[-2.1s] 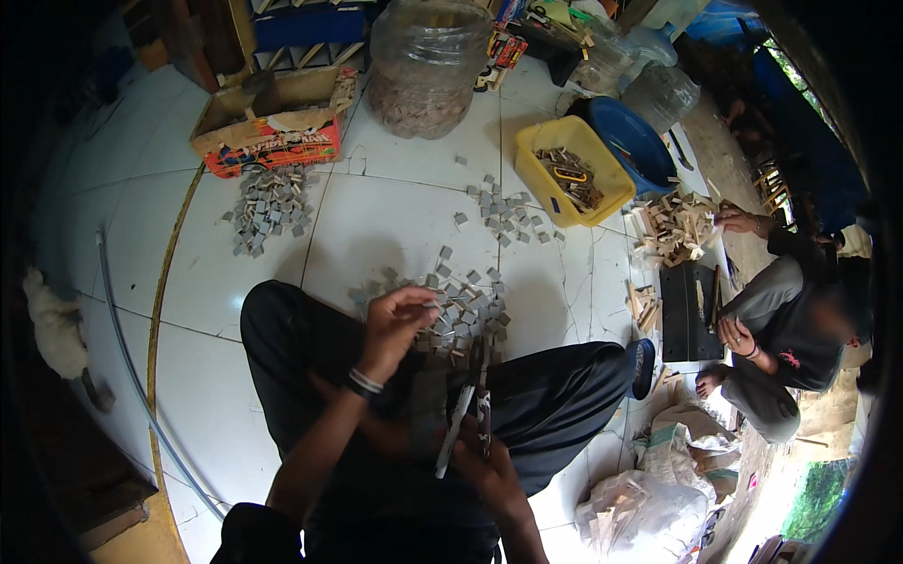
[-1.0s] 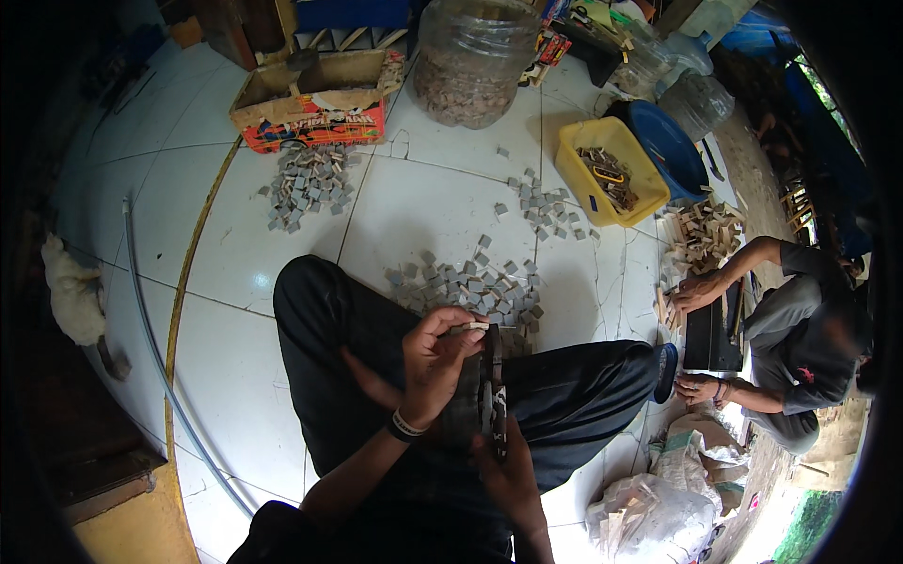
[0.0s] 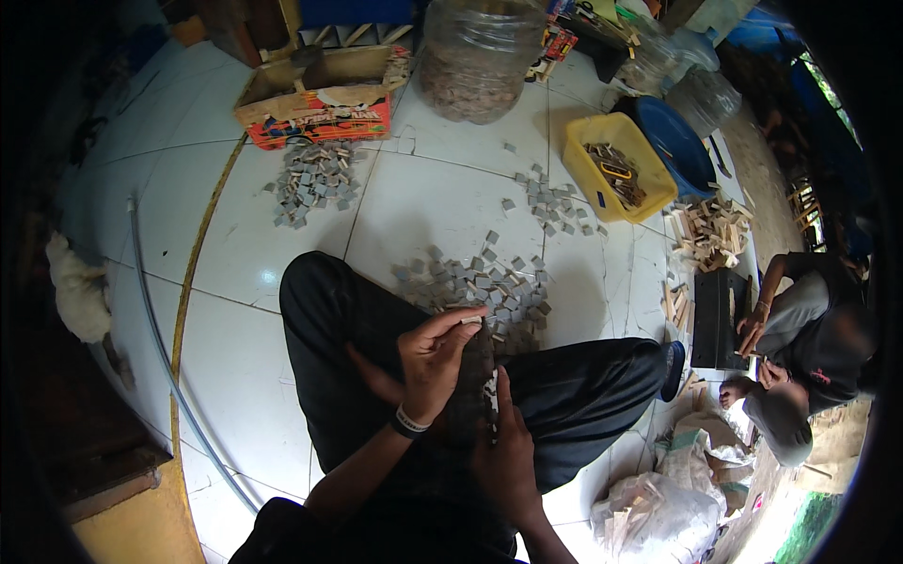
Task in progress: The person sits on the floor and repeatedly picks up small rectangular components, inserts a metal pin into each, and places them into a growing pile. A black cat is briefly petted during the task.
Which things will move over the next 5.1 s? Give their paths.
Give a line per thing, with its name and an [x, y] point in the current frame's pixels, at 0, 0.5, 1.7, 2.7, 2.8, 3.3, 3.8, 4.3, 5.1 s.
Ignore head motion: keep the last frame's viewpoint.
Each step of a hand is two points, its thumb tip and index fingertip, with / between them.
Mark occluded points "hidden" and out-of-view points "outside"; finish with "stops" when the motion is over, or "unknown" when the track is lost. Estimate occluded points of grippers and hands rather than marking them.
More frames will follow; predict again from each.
metal pliers with worn white handles: [488, 384] [502, 370] [482, 368] [480, 373] [480, 374] [467, 391] [456, 390] [461, 383] [463, 385]
small grey rectangular piece with pin: [471, 320] [425, 287] [448, 302] [438, 302] [440, 301] [434, 316] [423, 323] [435, 327] [439, 332]
left hand: [475, 324]/[481, 308] [416, 278]/[426, 270] [434, 294]/[442, 280] [424, 292]/[444, 281] [423, 295]/[459, 287] [439, 337]/[465, 329] [429, 346]/[446, 329] [422, 328]/[427, 309] [426, 337]/[428, 318]
right hand: [484, 425]/[505, 370] [487, 412]/[509, 363] [465, 415]/[490, 361] [469, 421]/[489, 368] [467, 427]/[481, 374] [463, 451]/[456, 401] [459, 436]/[467, 379] [456, 436]/[454, 389] [465, 439]/[453, 391]

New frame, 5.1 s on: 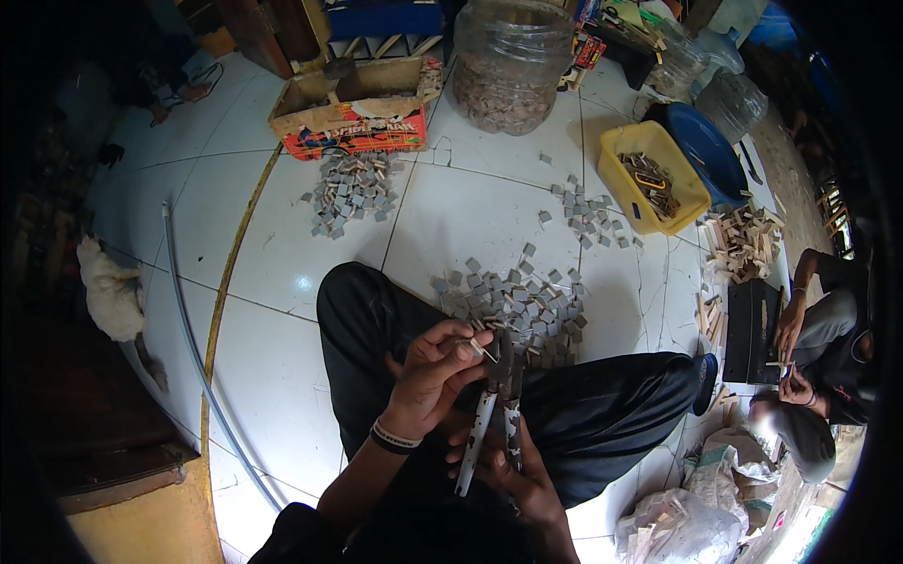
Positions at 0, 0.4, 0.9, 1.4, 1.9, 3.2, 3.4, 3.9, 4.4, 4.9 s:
metal pliers with worn white handles: [498, 398] [498, 395] [528, 384] [579, 392] [575, 386] [521, 386] [522, 387] [526, 385] [519, 386] [500, 388]
left hand: [463, 350]/[466, 331] [463, 353]/[464, 335] [476, 335]/[478, 321] [560, 261]/[551, 235] [485, 287]/[485, 279] [493, 325]/[491, 307] [498, 331]/[497, 311] [503, 333]/[505, 313] [500, 332]/[506, 319] [487, 334]/[489, 315]
right hand: [497, 451]/[487, 403] [476, 450]/[462, 440] [504, 421]/[507, 415] [567, 413]/[559, 403] [566, 411]/[556, 396] [506, 432]/[514, 399] [507, 432]/[517, 399] [509, 433]/[527, 389] [504, 435]/[531, 382] [485, 437]/[503, 386]

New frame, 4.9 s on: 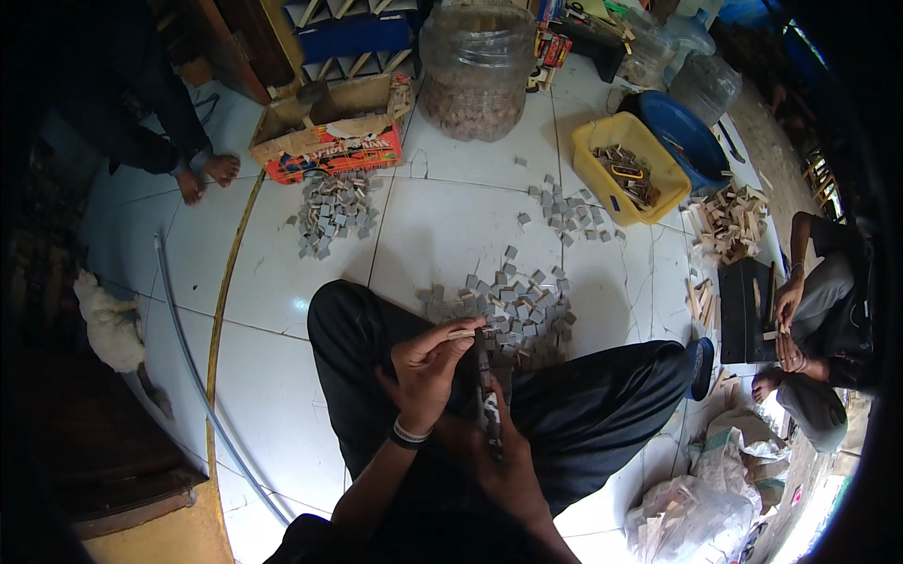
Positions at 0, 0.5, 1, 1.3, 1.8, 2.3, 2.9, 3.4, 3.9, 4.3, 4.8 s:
metal pliers with worn white handles: [488, 391] [509, 380] [503, 390] [504, 389] [500, 406] [491, 419] [480, 406] [489, 401] [490, 400] [491, 409] [540, 406]
small grey rectangular piece with pin: [461, 333] [450, 318] [462, 324] [464, 324] [465, 330] [454, 356] [439, 331] [458, 354] [458, 353] [459, 362] [473, 346]
left hand: [469, 338]/[471, 320] [450, 319]/[456, 310] [461, 318]/[470, 322] [461, 319]/[470, 324] [465, 343]/[493, 327] [463, 376]/[479, 360] [436, 339]/[446, 338] [457, 362]/[467, 350] [457, 361]/[465, 347] [459, 371]/[468, 360] [474, 356]/[475, 349]
right hand: [478, 439]/[491, 388] [500, 426]/[523, 368] [500, 433]/[515, 376] [500, 432]/[517, 375] [496, 453]/[487, 442] [489, 453]/[494, 404] [472, 457]/[477, 407] [487, 448]/[470, 419] [485, 446]/[467, 427] [468, 445]/[457, 450] [520, 426]/[526, 412]

